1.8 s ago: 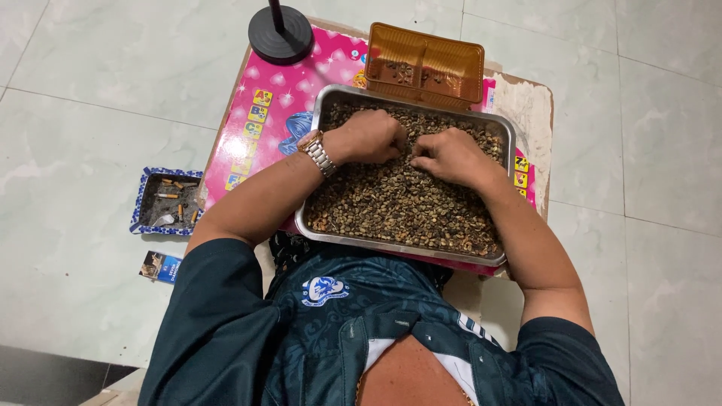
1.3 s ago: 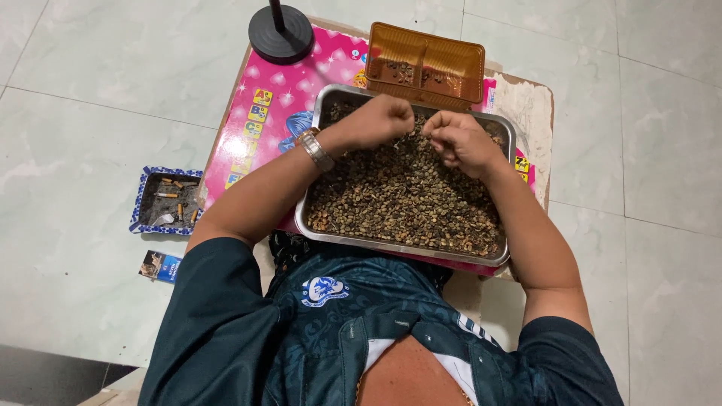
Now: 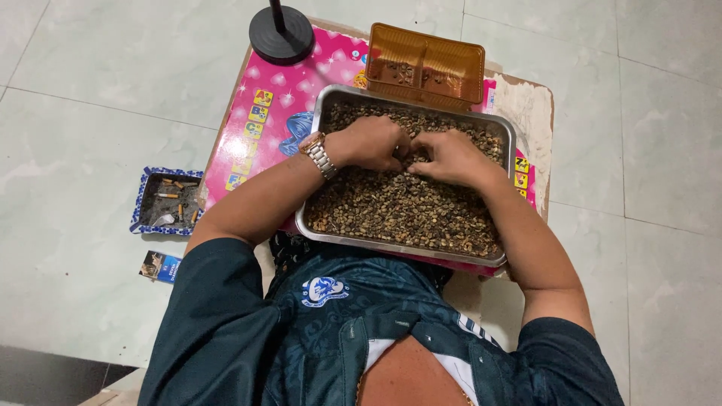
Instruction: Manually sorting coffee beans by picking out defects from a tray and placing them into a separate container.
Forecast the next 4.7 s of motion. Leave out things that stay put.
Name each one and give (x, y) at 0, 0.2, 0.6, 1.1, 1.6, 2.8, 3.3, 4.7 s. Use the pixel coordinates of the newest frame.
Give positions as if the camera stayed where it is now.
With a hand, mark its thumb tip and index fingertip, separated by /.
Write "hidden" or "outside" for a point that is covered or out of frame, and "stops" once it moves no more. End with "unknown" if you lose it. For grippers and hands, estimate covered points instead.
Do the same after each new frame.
left hand: (398, 164)/(400, 154) (398, 163)/(400, 160) (412, 116)/(394, 133) (397, 164)/(398, 159) (407, 129)/(392, 136) (418, 119)/(401, 131) (372, 221)/(384, 165) (402, 131)/(403, 128)
right hand: (415, 166)/(416, 154) (418, 168)/(418, 163) (432, 141)/(422, 147) (413, 172)/(412, 166) (424, 135)/(426, 145) (418, 172)/(417, 170) (431, 222)/(426, 160) (423, 141)/(425, 142)

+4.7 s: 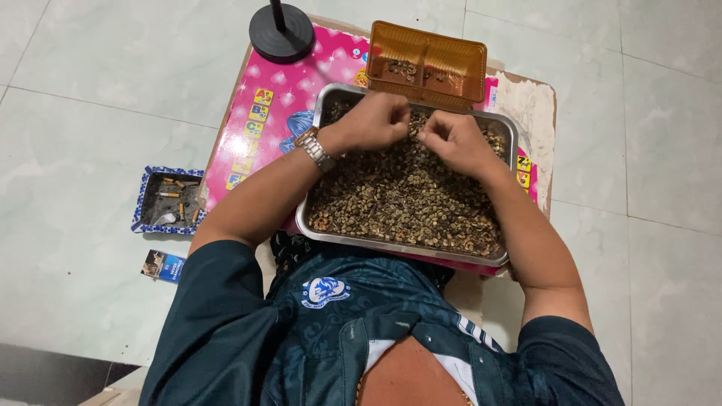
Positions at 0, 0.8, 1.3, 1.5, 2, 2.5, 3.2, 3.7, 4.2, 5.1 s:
left hand: (403, 129)/(405, 127) (405, 150)/(404, 150) (410, 119)/(401, 131) (421, 88)/(409, 105) (435, 76)/(431, 65) (274, 291)/(266, 294) (323, 269)/(317, 265) (343, 265)/(336, 259) (358, 263)/(350, 255) (394, 163)/(385, 147)
right hand: (424, 140)/(426, 141) (413, 166)/(418, 162) (437, 144)/(424, 138) (414, 169)/(408, 163) (415, 173)/(411, 166) (419, 163)/(418, 164) (420, 164)/(420, 162) (420, 162)/(419, 163) (418, 160)/(419, 158) (416, 164)/(421, 155)

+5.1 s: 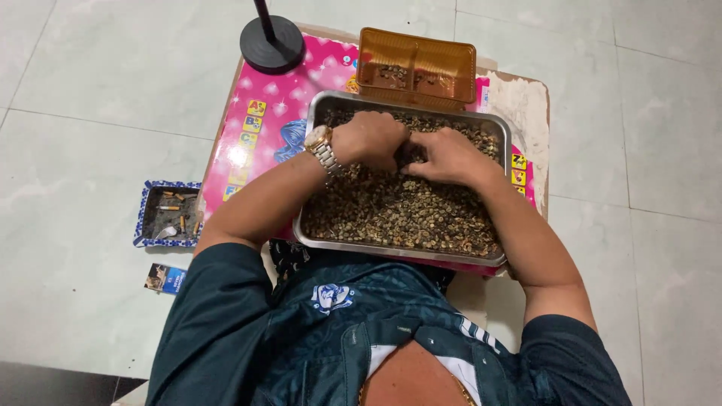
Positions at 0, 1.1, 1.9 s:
left hand: (391, 168)/(382, 152) (395, 163)/(391, 152) (395, 152)/(395, 154)
right hand: (413, 169)/(418, 160) (414, 169)/(417, 165) (416, 154)/(429, 163)

